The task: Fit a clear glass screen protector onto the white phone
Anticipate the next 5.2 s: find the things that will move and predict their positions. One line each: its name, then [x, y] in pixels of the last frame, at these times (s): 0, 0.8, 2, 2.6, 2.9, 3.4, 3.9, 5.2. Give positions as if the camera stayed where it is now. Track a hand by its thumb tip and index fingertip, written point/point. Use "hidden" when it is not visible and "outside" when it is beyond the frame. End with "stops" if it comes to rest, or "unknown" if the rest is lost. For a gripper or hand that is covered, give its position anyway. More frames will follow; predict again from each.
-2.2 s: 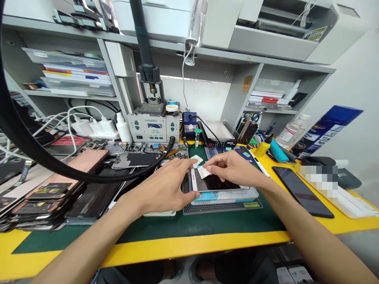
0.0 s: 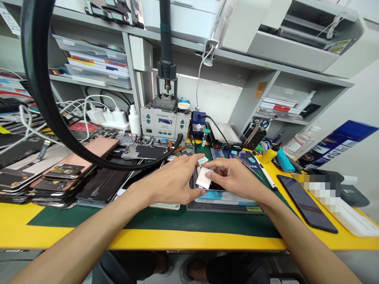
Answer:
small white squeegee card: [204, 178] [210, 179] [227, 181] [240, 181] [243, 181] [248, 182] [233, 168] [216, 177]
right hand: [207, 174]/[199, 169] [213, 176]/[212, 174] [228, 180]/[230, 176] [241, 181]/[243, 177] [244, 181]/[247, 178] [249, 182]/[251, 178] [240, 167]/[239, 166] [218, 174]/[218, 178]

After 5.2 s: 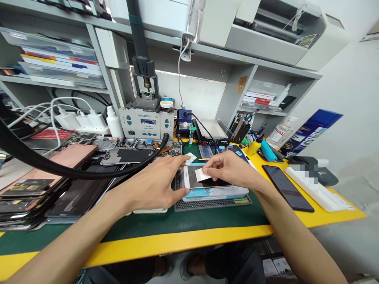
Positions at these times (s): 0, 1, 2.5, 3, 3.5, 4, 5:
small white squeegee card: [203, 174] [231, 171] [192, 167] [198, 168] [211, 167] [224, 166] [224, 162]
right hand: [204, 171]/[205, 176] [234, 172]/[236, 171] [194, 164]/[193, 169] [200, 164]/[200, 169] [211, 164]/[211, 168] [223, 164]/[225, 167] [224, 156]/[225, 161]

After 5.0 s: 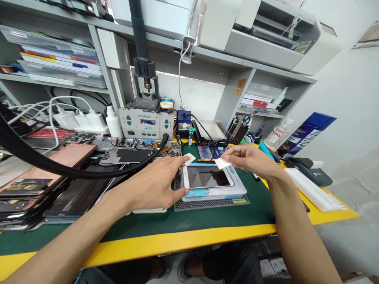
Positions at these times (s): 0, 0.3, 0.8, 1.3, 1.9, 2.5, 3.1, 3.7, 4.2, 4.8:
small white squeegee card: [223, 163] [214, 169] [224, 167] [232, 166] [224, 171] [229, 161] [232, 175] [227, 163] [230, 164] [234, 160]
right hand: [223, 157]/[224, 162] [215, 164]/[215, 168] [223, 166]/[225, 168] [230, 162]/[232, 164] [224, 167]/[222, 165] [228, 158]/[227, 155] [230, 171]/[224, 169] [225, 160]/[222, 158] [227, 161]/[221, 157] [228, 158]/[221, 154]

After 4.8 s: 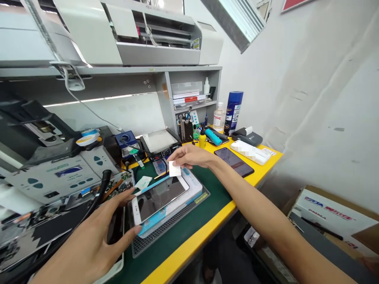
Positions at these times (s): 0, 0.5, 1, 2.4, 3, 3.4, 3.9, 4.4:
small white squeegee card: [175, 169] [175, 168] [181, 162] [196, 173] stops
clear screen protector film: [160, 197] [160, 197] [160, 197] [159, 195] [156, 196] [160, 135] hidden hidden
left hand: [135, 223]/[132, 191] [135, 223]/[131, 191] [133, 224]/[132, 191] [128, 227]/[126, 188] [129, 234]/[119, 189] [112, 221]/[92, 184] [109, 215]/[92, 181] [111, 217]/[99, 183]
right hand: [174, 166]/[168, 165] [176, 166]/[171, 165] [183, 159]/[178, 160] [166, 176]/[164, 175] [178, 174]/[170, 170] [179, 138]/[178, 133] unknown

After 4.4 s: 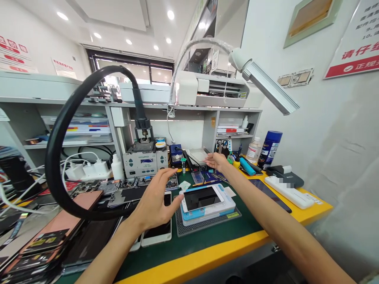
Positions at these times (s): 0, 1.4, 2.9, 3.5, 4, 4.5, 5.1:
left hand: [180, 194]/[179, 170] [181, 197]/[182, 175] [183, 200]/[183, 178] [184, 201]/[184, 180] [184, 202]/[184, 181] [184, 202]/[184, 181] [184, 202]/[184, 185]

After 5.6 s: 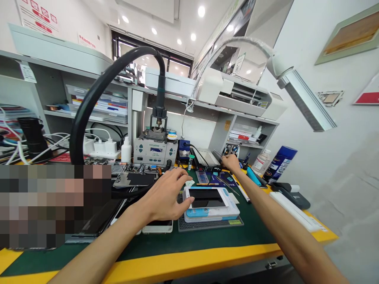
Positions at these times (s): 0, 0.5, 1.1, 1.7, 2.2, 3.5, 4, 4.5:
pale green cleaning cloth: [189, 183] [189, 183] [189, 183] [189, 183] [188, 182] [202, 197] [203, 198] [211, 191]
left hand: [192, 198]/[193, 181] [192, 198]/[192, 180] [187, 191]/[189, 178] [180, 176]/[176, 177] [192, 177]/[189, 172] [198, 210]/[197, 181] [195, 208]/[195, 182] [194, 207]/[194, 182]
right hand: [221, 158]/[224, 157] [218, 159]/[220, 158] [228, 185]/[223, 184] [220, 169]/[217, 170] [226, 165]/[222, 166] [208, 218]/[199, 200] [208, 217]/[201, 201] [211, 205]/[209, 190]

